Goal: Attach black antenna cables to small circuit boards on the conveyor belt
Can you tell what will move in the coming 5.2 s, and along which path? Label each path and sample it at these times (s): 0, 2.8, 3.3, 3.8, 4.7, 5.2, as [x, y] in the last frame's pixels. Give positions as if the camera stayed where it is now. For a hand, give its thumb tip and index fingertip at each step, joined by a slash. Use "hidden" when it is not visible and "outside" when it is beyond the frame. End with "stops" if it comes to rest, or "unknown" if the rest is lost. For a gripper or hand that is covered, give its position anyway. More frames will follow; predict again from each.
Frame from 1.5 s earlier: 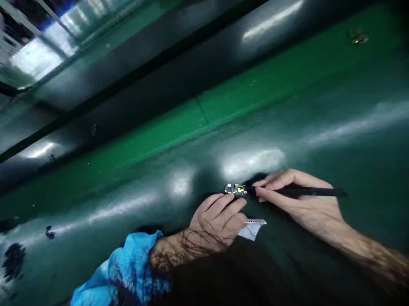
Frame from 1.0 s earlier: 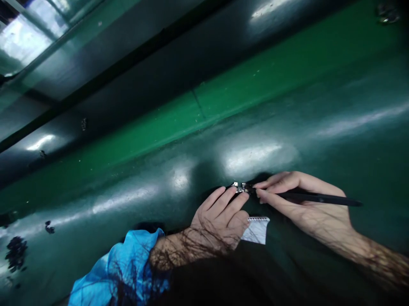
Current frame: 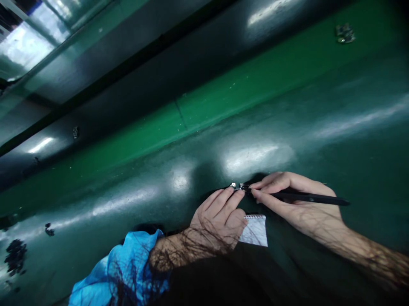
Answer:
black tweezers: [300, 196] [272, 80] [250, 85] [249, 199] [277, 203] [273, 205]
white sticker sheet: [255, 230] hidden hidden hidden [269, 254] [266, 253]
small circuit board with cable: [238, 186] [135, 95] stops
small circuit board with cable: [345, 34] hidden [242, 76] [237, 198] [240, 201] [239, 202]
right hand: [245, 188]/[261, 198] [250, 80]/[251, 74] [233, 87]/[235, 79] [250, 187]/[239, 191] [242, 191]/[241, 191] [240, 192]/[244, 195]

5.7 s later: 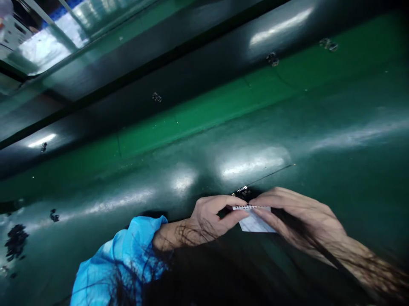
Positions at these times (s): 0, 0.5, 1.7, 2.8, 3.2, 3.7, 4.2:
black tweezers: [288, 211] [318, 232] [317, 203] [294, 198] [295, 200] stops
white sticker sheet: [256, 219] [254, 219] hidden [258, 234] stops

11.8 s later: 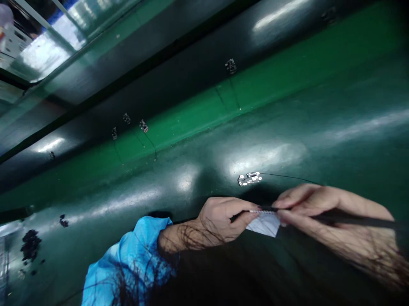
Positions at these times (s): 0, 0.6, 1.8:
black tweezers: [332, 219] [309, 181] [309, 184]
white sticker sheet: [264, 224] [259, 216] [259, 218]
left hand: [253, 214]/[263, 211] [247, 203]/[251, 206] [246, 203]/[246, 203]
right hand: [270, 205]/[288, 216] [252, 176]/[270, 184] [254, 177]/[266, 186]

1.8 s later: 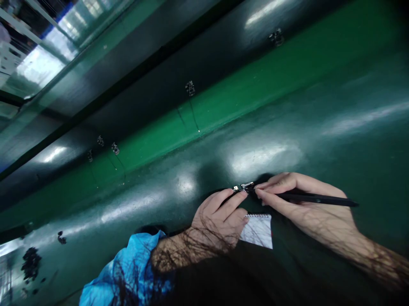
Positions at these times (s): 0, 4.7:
small circuit board with cable: [243, 188] [119, 140]

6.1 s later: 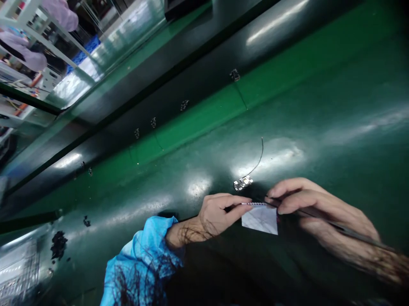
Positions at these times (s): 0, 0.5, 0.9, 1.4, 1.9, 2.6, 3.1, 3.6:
black tweezers: [332, 225] [313, 220] [312, 219] [311, 216] [293, 181] [290, 184] [290, 184] [293, 187]
white sticker sheet: [259, 218] [260, 224] [260, 224] [262, 226] [260, 221] [260, 226] stops
left hand: [246, 208]/[253, 203] [252, 215]/[256, 211] [251, 214]/[255, 210] [248, 212]/[256, 208] [250, 211]/[250, 212] [247, 211]/[246, 211] [249, 209]/[246, 210] [244, 212]/[243, 211]
right hand: [296, 220]/[274, 214] [264, 216]/[274, 225] [265, 214]/[276, 225] [264, 211]/[277, 224] [248, 178]/[266, 185] [247, 181]/[262, 190] [248, 181]/[262, 190] [252, 183]/[261, 192]

